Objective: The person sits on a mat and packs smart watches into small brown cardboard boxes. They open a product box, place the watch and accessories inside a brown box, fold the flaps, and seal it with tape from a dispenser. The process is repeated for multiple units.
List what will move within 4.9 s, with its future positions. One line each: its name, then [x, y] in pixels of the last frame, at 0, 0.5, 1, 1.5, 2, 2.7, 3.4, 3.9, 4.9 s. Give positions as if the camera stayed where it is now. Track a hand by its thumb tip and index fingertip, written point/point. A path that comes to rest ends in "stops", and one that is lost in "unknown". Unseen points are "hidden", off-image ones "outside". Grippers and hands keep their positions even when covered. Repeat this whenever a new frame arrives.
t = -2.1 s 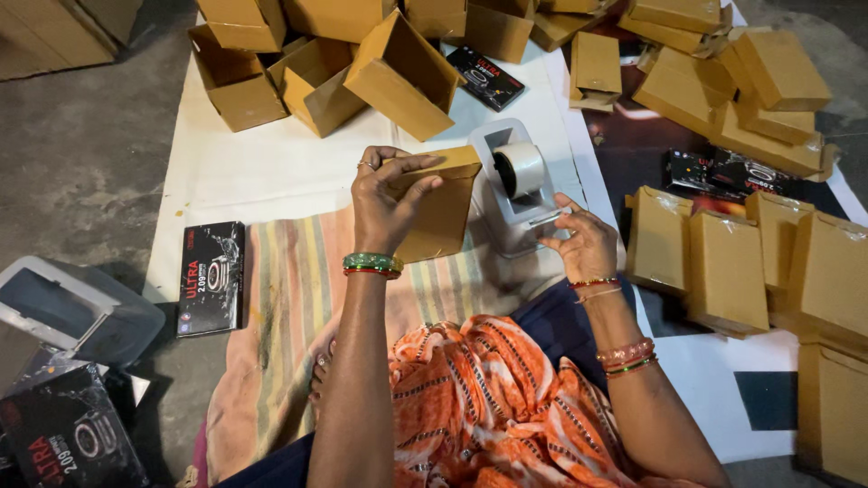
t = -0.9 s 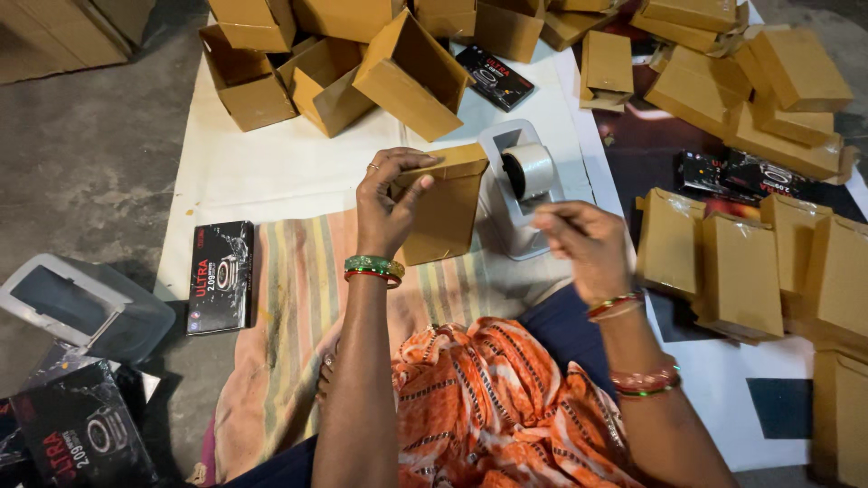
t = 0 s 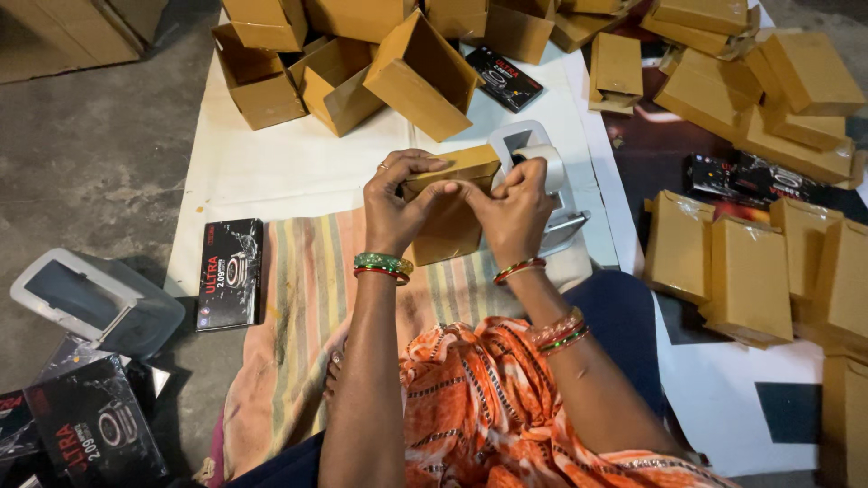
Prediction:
small closed brown cardboard box: [449, 210] [444, 213] [445, 210] [448, 212] [446, 211] [446, 208] [418, 225] [406, 231] [404, 237]
left hand: [453, 183]/[441, 163] [449, 179]/[437, 167] [433, 165]/[431, 163] [451, 188]/[438, 167] [449, 191]/[439, 170] [446, 187]/[424, 157] [366, 241]/[361, 255] [366, 239]/[359, 249] [365, 239]/[358, 246]
right hand: [458, 180]/[511, 180] [457, 179]/[455, 154] [468, 178]/[461, 158] [460, 186]/[468, 158] [465, 189]/[462, 164] [455, 192]/[455, 149] [383, 289]/[381, 256] [438, 219]/[463, 183] [422, 210]/[432, 170]

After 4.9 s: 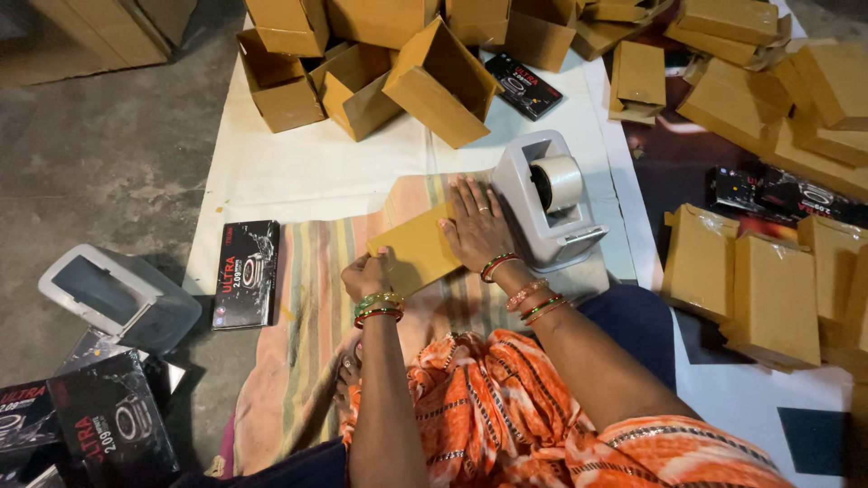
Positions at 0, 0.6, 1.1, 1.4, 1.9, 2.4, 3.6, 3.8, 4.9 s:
small closed brown cardboard box: [423, 247] [427, 246] [434, 211] [453, 245] [443, 247] [442, 254] [435, 258] [431, 259] [441, 245]
left hand: [384, 247]/[377, 253] [386, 248]/[379, 260] [392, 242]/[374, 217] [383, 259]/[391, 247] [395, 237]/[348, 235] [431, 231]/[383, 207] [383, 221]/[371, 195] [352, 222]/[354, 200] [436, 220]/[409, 197]
right hand: [443, 221]/[455, 181] [442, 221]/[471, 180] [498, 177]/[513, 175] [501, 229]/[512, 211] [494, 248]/[498, 224] [468, 246]/[477, 214] [439, 229]/[434, 195] [437, 228]/[432, 194] [432, 260]/[429, 219]

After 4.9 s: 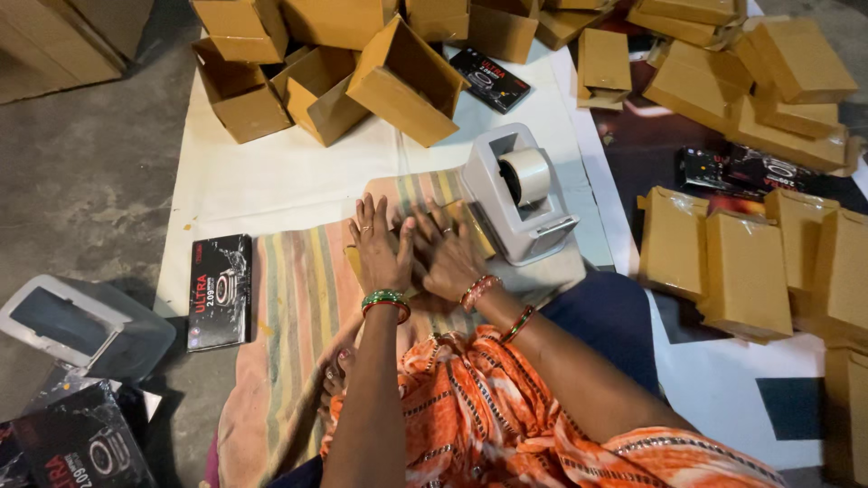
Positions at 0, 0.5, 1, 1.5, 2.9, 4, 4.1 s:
small closed brown cardboard box: [418, 244] [407, 252] [397, 217] [409, 252] [403, 256] [420, 247] [411, 245]
left hand: [410, 219]/[381, 197] [307, 266]/[331, 268] [312, 236]/[312, 221] [351, 253]/[339, 246] [355, 254]/[360, 246] stops
right hand: [409, 259]/[403, 218] [448, 230]/[462, 190] [493, 175]/[473, 173] [468, 239]/[475, 216] [417, 236]/[424, 199] [366, 307]/[362, 238] [375, 318]/[364, 245]

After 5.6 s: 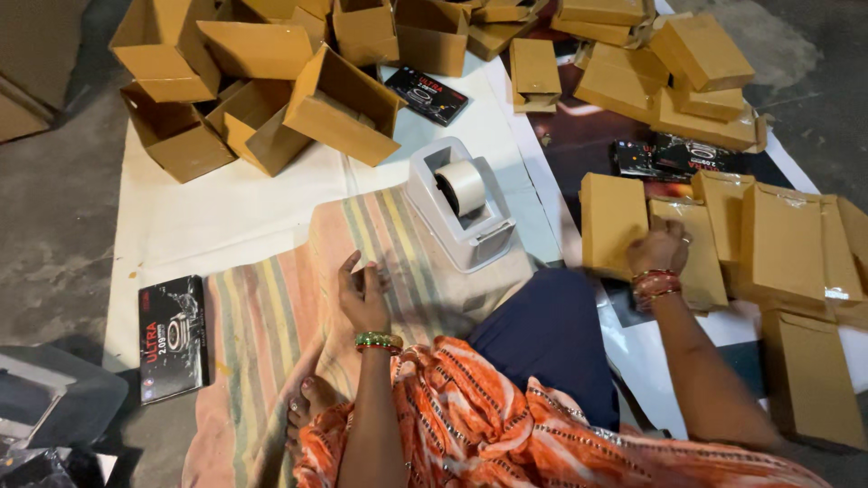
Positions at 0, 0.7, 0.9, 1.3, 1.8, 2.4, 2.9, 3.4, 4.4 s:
black ULTRA smart watch box (lid): [648, 160] [648, 160] [648, 160] [634, 170] [591, 153] [483, 105] [367, 149] [359, 241] [369, 218]
black ULTRA smart watch box: [697, 155] [697, 155] [697, 155] [697, 155] [658, 152] [542, 152] [541, 162] stops
left hand: [370, 264]/[360, 253] [361, 263]/[332, 251] [365, 256]/[339, 243] [374, 248]/[336, 238] [379, 239]/[333, 232] [374, 243]/[329, 234] [325, 265]/[315, 254] [346, 261]/[351, 250] [331, 266]/[326, 259]
right hand: [638, 239]/[656, 219] [632, 178]/[643, 171] [636, 175]/[642, 166] [653, 195]/[628, 156] [600, 182]/[586, 138] [476, 139]/[487, 73] [362, 184]/[375, 153] [378, 289]/[377, 223] [385, 235]/[374, 221]

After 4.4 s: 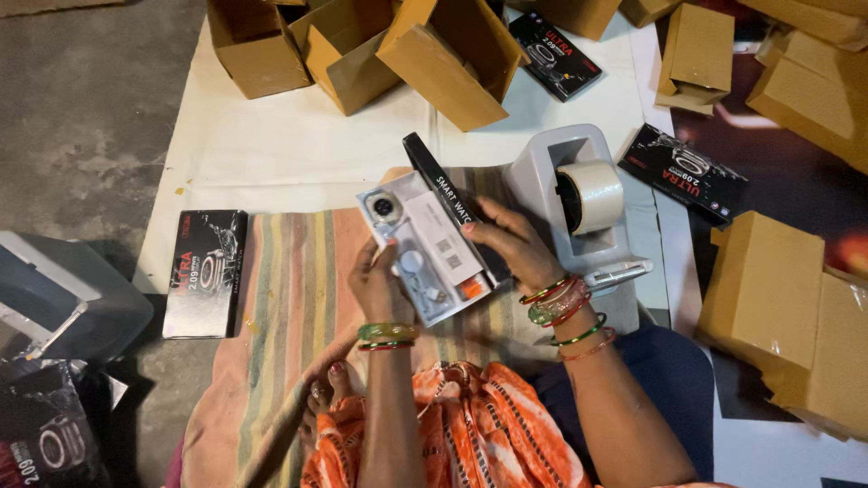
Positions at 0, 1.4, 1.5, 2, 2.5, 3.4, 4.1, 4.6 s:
white tray with smart watch and orange strap: [425, 249] [415, 239] [414, 240] [408, 241] [414, 243] [419, 264] [410, 250] [412, 242]
white smart watch leaflet: [442, 237] [500, 171] [496, 172] [499, 173] [494, 175] [478, 193] [451, 221] [483, 251]
left hand: [391, 245]/[386, 233] [385, 238]/[376, 221] [387, 238]/[375, 221] [382, 240]/[371, 227] [392, 234]/[379, 224] [416, 231]/[387, 220] [377, 229]/[368, 222] [401, 237]/[379, 220]
right hand: [469, 230]/[454, 206] [511, 194]/[529, 166] [510, 195]/[528, 166] [513, 195]/[526, 169] [510, 196]/[522, 170] [498, 208]/[501, 177] [445, 276]/[466, 235] [450, 284]/[468, 241]

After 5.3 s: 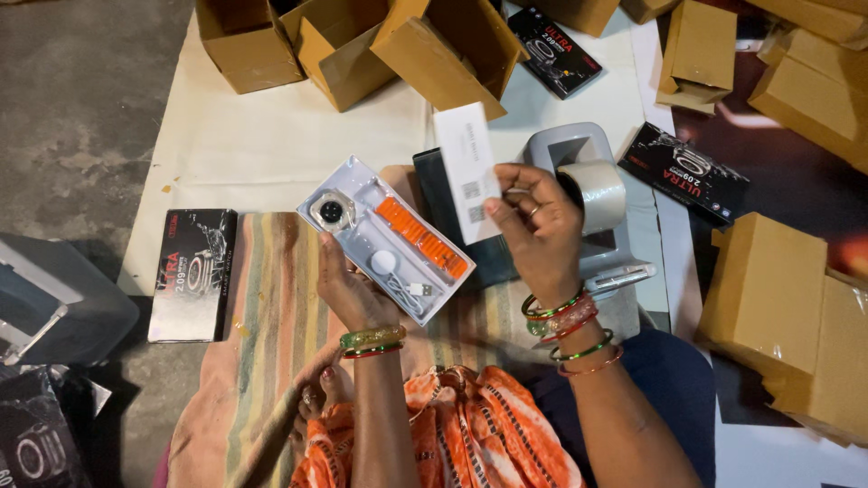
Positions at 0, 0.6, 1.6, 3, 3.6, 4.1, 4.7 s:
black ULTRA smart watch box (lid): [454, 214] [454, 214] [442, 212] [409, 244] [429, 247] [445, 249] [447, 219]
white tray with smart watch and orange strap: [387, 240] [379, 243] [389, 262] hidden hidden hidden hidden
white smart watch leaflet: [468, 172] [387, 235] [389, 251] hidden hidden hidden hidden
left hand: [324, 237]/[339, 223] [369, 234]/[343, 222] [372, 241]/[355, 231] [390, 240]/[391, 236] [410, 232]/[404, 224] [420, 235]/[409, 228] [412, 234]/[406, 226]
right hand: [488, 203]/[499, 169] [437, 230]/[442, 211] [460, 249]/[472, 208] [427, 324]/[421, 223] [443, 268]/[457, 208] [487, 226]/[492, 186] [623, 104]/[645, 81]

